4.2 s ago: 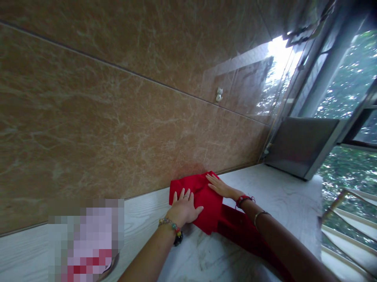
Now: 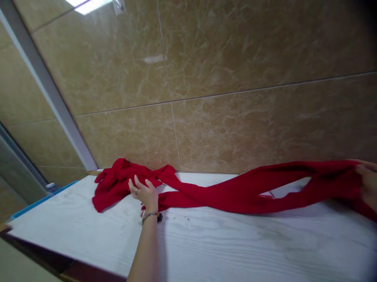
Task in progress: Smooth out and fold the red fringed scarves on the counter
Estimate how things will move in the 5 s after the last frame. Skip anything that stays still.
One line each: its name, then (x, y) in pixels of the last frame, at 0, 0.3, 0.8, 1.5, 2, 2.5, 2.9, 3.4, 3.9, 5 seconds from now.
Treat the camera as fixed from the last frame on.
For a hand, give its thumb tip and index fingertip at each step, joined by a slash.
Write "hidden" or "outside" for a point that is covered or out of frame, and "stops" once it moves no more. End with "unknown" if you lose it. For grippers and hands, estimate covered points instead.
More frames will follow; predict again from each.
red fringed scarf: (247, 192) (217, 196) (229, 203) (270, 212) (278, 222) (271, 228) (270, 229) (271, 227) (281, 219) (268, 208)
left hand: (147, 181)/(135, 176) (165, 178)/(156, 170) (170, 177)/(163, 167) (203, 187)/(200, 177) (217, 193)/(211, 180) (210, 192)/(209, 178) (208, 196)/(211, 187) (217, 209)/(221, 200) (217, 199)/(220, 191) (207, 205)/(216, 194)
right hand: (359, 178)/(336, 174) (229, 186)/(223, 180) (249, 197)/(236, 195) (275, 199)/(258, 190) (249, 223)/(236, 207) (248, 211)/(245, 212) (252, 206)/(249, 209) (257, 206)/(251, 208) (241, 207)/(240, 208) (280, 192)/(278, 196)

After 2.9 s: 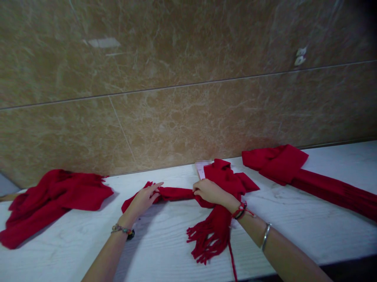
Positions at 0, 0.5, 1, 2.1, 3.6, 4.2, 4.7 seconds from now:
red fringed scarf: (206, 208) (207, 206) (212, 198) (202, 192) (205, 184) (198, 204) (197, 209)
left hand: (159, 193)/(163, 184) (166, 203)/(171, 193) (164, 195)/(168, 185) (157, 202)/(167, 189) (138, 186)/(141, 169) (154, 187)/(153, 178) (180, 193)/(183, 195)
right hand: (195, 192)/(194, 195) (200, 191)/(196, 194) (186, 195)/(187, 196) (212, 176)/(210, 179) (209, 163)/(212, 169) (201, 177)/(202, 182) (197, 191)/(189, 189)

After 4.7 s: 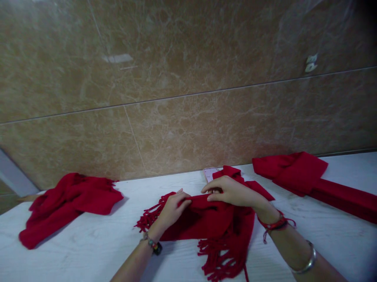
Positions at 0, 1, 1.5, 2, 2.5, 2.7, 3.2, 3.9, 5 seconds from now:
red fringed scarf: (209, 218) (193, 208) (189, 202) (186, 199) (184, 206) (184, 201) (188, 206) (182, 200) (187, 217)
left hand: (191, 201)/(194, 203) (184, 203)/(186, 191) (144, 182)/(145, 183) (156, 187)/(157, 188) (160, 190)/(161, 192) (148, 184)/(149, 183) (147, 186)/(146, 181) (132, 181)/(133, 181) (187, 203)/(191, 198)
right hand: (208, 199)/(200, 196) (200, 198)/(196, 193) (211, 199)/(210, 199) (228, 173)/(221, 170) (196, 194)/(195, 190) (213, 184)/(210, 184) (210, 188)/(205, 188) (219, 190)/(218, 187) (201, 208)/(204, 206)

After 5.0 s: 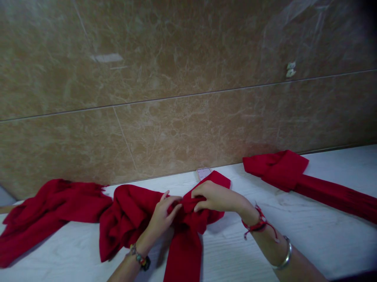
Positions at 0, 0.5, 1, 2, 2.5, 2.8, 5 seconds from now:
red fringed scarf: (180, 219) (168, 203) (182, 212) (170, 215) (185, 205) (177, 192) (216, 193)
left hand: (180, 205)/(184, 200) (109, 188)/(110, 188) (162, 180)/(160, 171) (210, 184)/(212, 178) (184, 162)/(189, 164) (161, 153)/(166, 154) (191, 174)/(189, 177)
right hand: (193, 209)/(196, 206) (227, 180)/(227, 180) (233, 156)/(232, 156) (218, 168)/(217, 170) (220, 185)/(218, 191) (235, 170)/(234, 171) (284, 158)/(282, 162)

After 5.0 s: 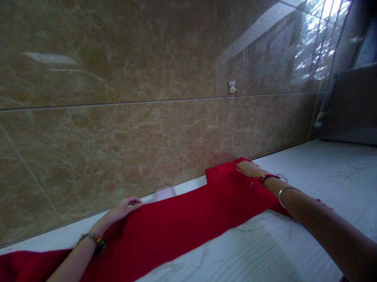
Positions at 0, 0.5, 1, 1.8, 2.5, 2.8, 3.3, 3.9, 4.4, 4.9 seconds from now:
red fringed scarf: (177, 223) (170, 227) (142, 237) (97, 281) outside outside (105, 277) (138, 252) (94, 258) outside
left hand: (143, 205)/(142, 208) (141, 271)/(154, 250) (135, 271)/(141, 268) (102, 265)/(107, 272) (40, 247)/(50, 244) (9, 253)/(17, 253) (113, 240)/(118, 234) (158, 201)/(161, 204) (94, 186)/(100, 189) (124, 196)/(130, 200)
right hand: (240, 169)/(239, 172) (211, 225)/(202, 214) (200, 235)/(200, 240) (184, 215)/(185, 229) (176, 258)/(169, 255) (180, 220)/(179, 220) (200, 199)/(194, 200) (190, 199)/(186, 199) (208, 220)/(197, 202) (160, 211)/(156, 205)

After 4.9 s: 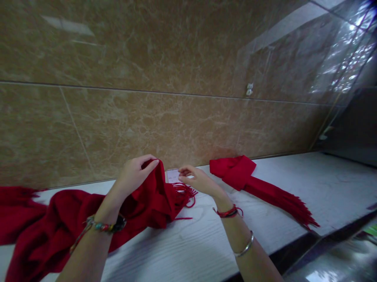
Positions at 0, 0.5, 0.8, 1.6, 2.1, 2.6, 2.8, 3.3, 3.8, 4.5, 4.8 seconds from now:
red fringed scarf: (133, 211) (138, 209) (138, 203) (115, 217) (115, 216) (115, 216) (111, 216) (112, 213) stops
left hand: (161, 162)/(161, 167) (158, 175)/(157, 177) (136, 159)/(139, 161) (185, 177)/(188, 178) (183, 177)/(185, 182) (176, 181)/(182, 183) (176, 180)/(181, 184) (162, 187)/(164, 190) (161, 198)/(163, 204) (160, 198)/(165, 200) (163, 198)/(167, 201)
right hand: (179, 178)/(175, 175) (202, 163)/(197, 160) (212, 166)/(205, 161) (190, 171)/(189, 175) (191, 175)/(187, 178) (189, 183)/(185, 181) (183, 186)/(178, 181) (182, 174)/(177, 178) (169, 202)/(164, 195) (172, 198)/(169, 195) (175, 198)/(170, 200)

